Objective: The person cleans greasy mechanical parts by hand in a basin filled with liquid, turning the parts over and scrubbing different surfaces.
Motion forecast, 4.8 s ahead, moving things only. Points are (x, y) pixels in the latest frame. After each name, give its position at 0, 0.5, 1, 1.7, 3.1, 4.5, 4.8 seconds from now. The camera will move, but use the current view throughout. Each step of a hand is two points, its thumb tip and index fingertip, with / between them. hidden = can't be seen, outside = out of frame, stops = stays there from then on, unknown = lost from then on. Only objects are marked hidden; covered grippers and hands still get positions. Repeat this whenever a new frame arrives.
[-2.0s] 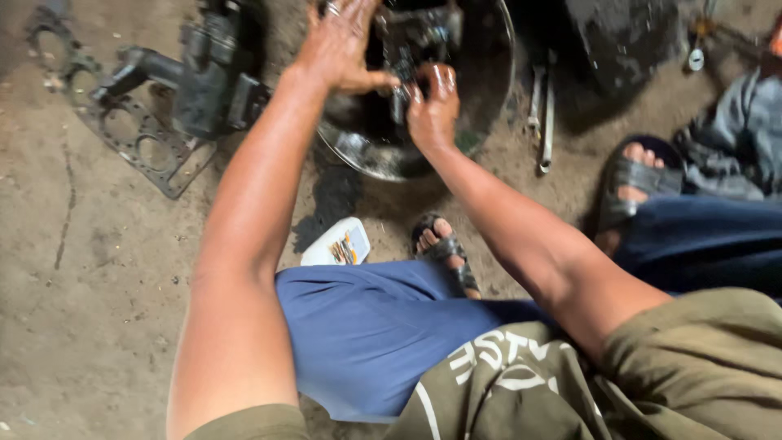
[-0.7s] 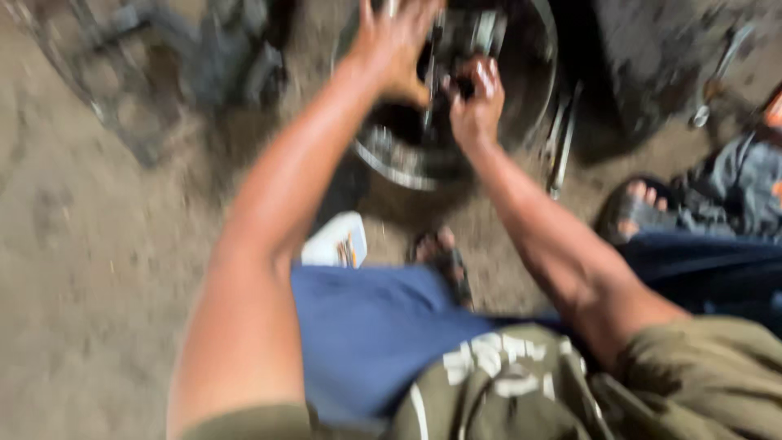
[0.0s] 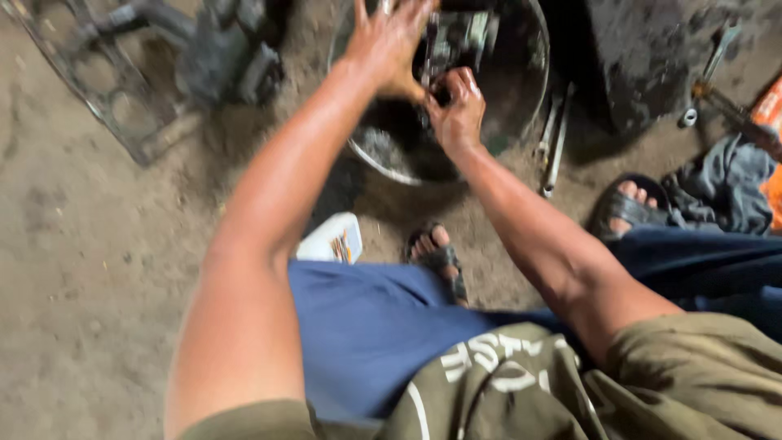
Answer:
small dark scrubbing rag: (445, 90) (461, 91) (452, 73) (460, 67) (495, 21) (491, 69) (467, 73)
left hand: (419, 103)/outside (422, 102)/outside (415, 106)/outside (417, 113)/(428, 3) (425, 112)/(429, 6) (423, 118)/(429, 8) (422, 118)/(423, 8)
right hand: (426, 96)/(439, 89) (456, 115)/(446, 99) (438, 60)/(452, 57) (451, 65)/(458, 61) (490, 24)/(499, 17) (481, 74)/(495, 64) (457, 84)/(474, 68)

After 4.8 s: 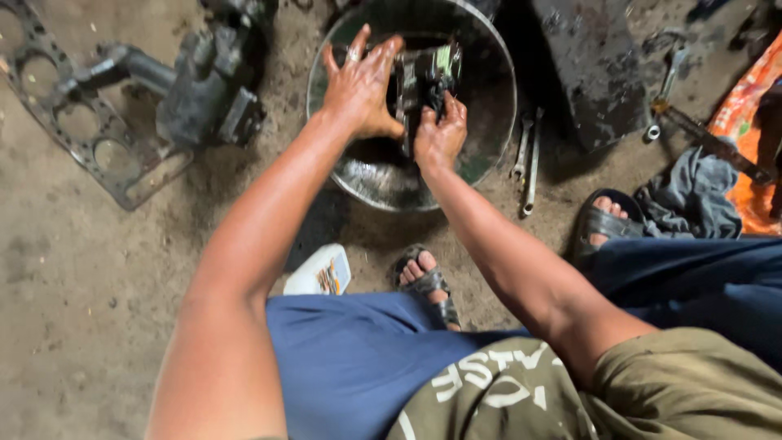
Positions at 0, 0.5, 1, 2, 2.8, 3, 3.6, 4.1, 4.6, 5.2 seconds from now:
greasy metal housing with cylindrical shaft: (415, 83) (411, 76) (412, 83) (432, 66) (418, 74) (406, 86) (408, 101) (399, 108) (398, 119) (353, 123)
small dark scrubbing rag: (439, 95) (419, 80) (438, 107) (442, 113) hidden hidden (458, 86) (462, 54) (447, 32) (418, 99)
left hand: (396, 139)/(392, 36) (399, 135)/(397, 31) (380, 126)/(369, 34) (419, 110)/(423, 105) (439, 119)/(411, 121) (419, 137)/(392, 135) (399, 122)/(373, 105) (392, 91)/(355, 103) (405, 106)/(382, 99) (370, 98)/(348, 91)
right hand: (429, 105)/(445, 90) (411, 78)/(416, 53) (429, 147)/(430, 112) (436, 107)/(448, 103) (465, 74)/(479, 24) (456, 89)/(454, 71) (466, 110)/(469, 93) (475, 38)/(487, 21) (467, 12)/(487, 3) (439, 123)/(418, 113)

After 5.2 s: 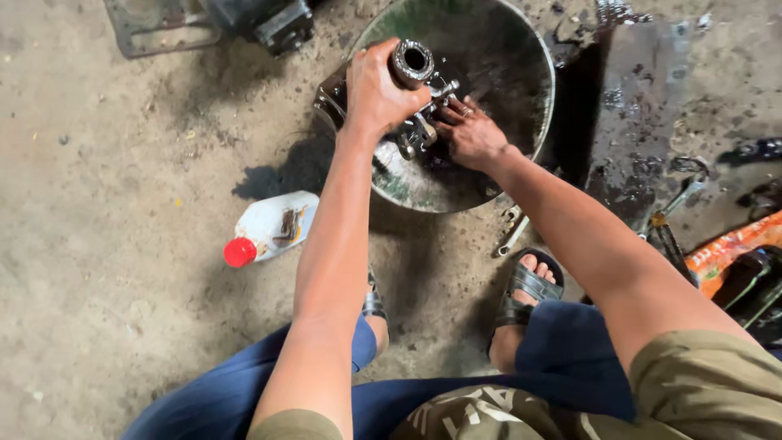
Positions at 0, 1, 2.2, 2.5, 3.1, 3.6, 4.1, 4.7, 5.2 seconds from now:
greasy metal housing with cylindrical shaft: (393, 100) (411, 92) (410, 94) (407, 97) (408, 94) (408, 93) (411, 97) stops
small dark scrubbing rag: (447, 112) (458, 41) (474, 30) (452, 56) (474, 45) (451, 109) (464, 44) (459, 51) (485, 35)
left hand: (423, 86)/(405, 66) (453, 88)/(440, 71) (442, 83)/(414, 40) (439, 88)/(419, 53) (437, 82)/(418, 66) (440, 83)/(412, 51) (444, 77)/(428, 69) (450, 89)/(428, 70) (448, 97)/(427, 65)
right hand: (455, 144)/(439, 125) (455, 35)/(458, 23) (449, 26)/(462, 24) (440, 45)/(455, 44) (468, 46)/(485, 33) (450, 135)/(447, 117) (446, 49)/(452, 29) (444, 54)/(450, 39) (472, 37)/(477, 27)

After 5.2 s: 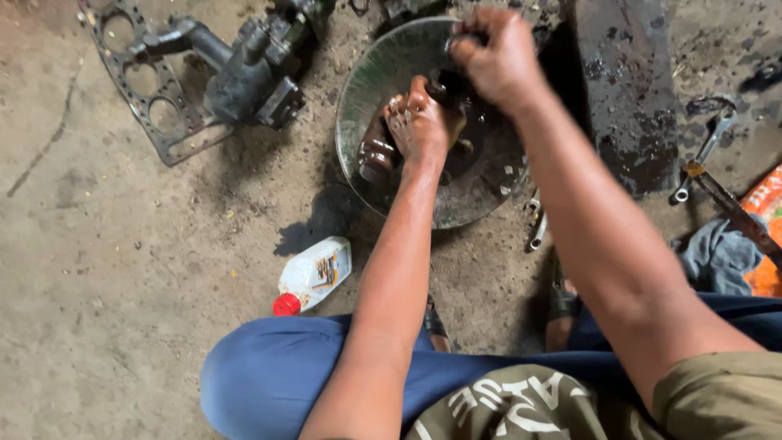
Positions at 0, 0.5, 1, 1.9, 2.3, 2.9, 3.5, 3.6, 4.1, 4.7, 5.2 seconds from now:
greasy metal housing with cylindrical shaft: (423, 120) (423, 121) (420, 120) (417, 117) (418, 116) (419, 116) (421, 126) (427, 126) (431, 130) (442, 125) (436, 123)
small dark scrubbing rag: (467, 39) (454, 63) (453, 55) (467, 105) (472, 120) (455, 69) (471, 88) (455, 85) (445, 100) (477, 91) (453, 100)
left hand: (453, 106)/(424, 85) (448, 106)/(418, 81) (445, 111)/(418, 89) (445, 96)/(414, 80) (446, 96)/(417, 81) (438, 104)/(419, 88) (438, 64)/(405, 57) (444, 63)/(421, 62) (442, 64)/(423, 64) (467, 87)/(452, 46) (456, 49)/(429, 59)
right hand: (455, 45)/(457, 35) (449, 77)/(446, 65) (436, 64)/(435, 52) (480, 130)/(468, 91) (471, 149)/(475, 126) (447, 74)/(447, 68) (480, 83)/(479, 65) (444, 92)/(461, 63) (433, 118)/(447, 102) (457, 112)/(458, 79) (434, 124)/(476, 79)

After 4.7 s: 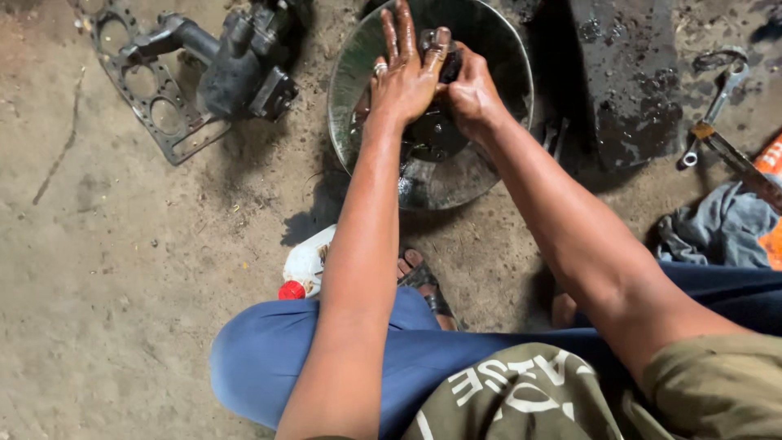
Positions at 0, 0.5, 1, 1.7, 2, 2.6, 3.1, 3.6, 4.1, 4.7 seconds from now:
greasy metal housing with cylindrical shaft: (422, 104) (415, 102) (416, 103) (412, 88) (423, 88) (428, 105) (411, 98) (404, 109) (409, 106) (419, 104)
small dark scrubbing rag: (450, 64) (426, 77) (432, 50) hidden hidden (432, 42) (463, 111) (459, 77) (403, 78) (445, 46)
left hand: (441, 61)/(422, 21) (421, 22)/(401, 37) (424, 80)/(380, 61) (415, 121)/(394, 86) (423, 134)/(390, 82) (427, 133)/(399, 76) (397, 76)/(386, 87) (362, 67)/(366, 60) (363, 50)/(336, 31) (381, 47)/(353, 39)
right hand: (431, 88)/(428, 54) (410, 103)/(446, 51) (418, 79)/(416, 43) (401, 89)/(424, 43) outside/(416, 28) (431, 48)/(424, 40) (457, 146)/(456, 115) (448, 83)/(454, 66) (411, 94)/(405, 82) (460, 65)/(436, 37)

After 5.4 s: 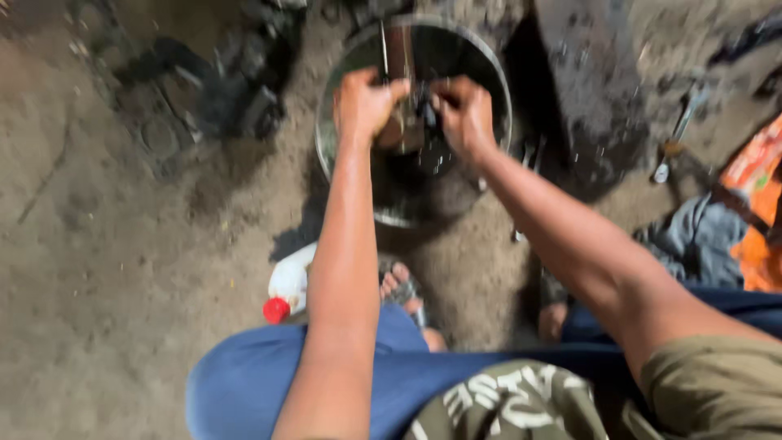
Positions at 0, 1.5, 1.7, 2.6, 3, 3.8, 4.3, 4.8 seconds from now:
small dark scrubbing rag: (435, 103) (449, 82) (420, 99) (438, 94) (452, 105) (427, 124) (436, 74) (435, 83)
left hand: (406, 90)/(371, 73) (399, 92)/(386, 89) (403, 88)/(388, 85) (403, 91)/(383, 83) (404, 92)/(369, 75) (392, 87)/(383, 82) stops
right hand: (440, 114)/(427, 96) (450, 93)/(446, 72) (421, 107)/(418, 77) (448, 111)/(427, 83) (460, 139)/(445, 117) (432, 139)/(419, 105) (440, 88)/(434, 68) (433, 69)/(438, 58)

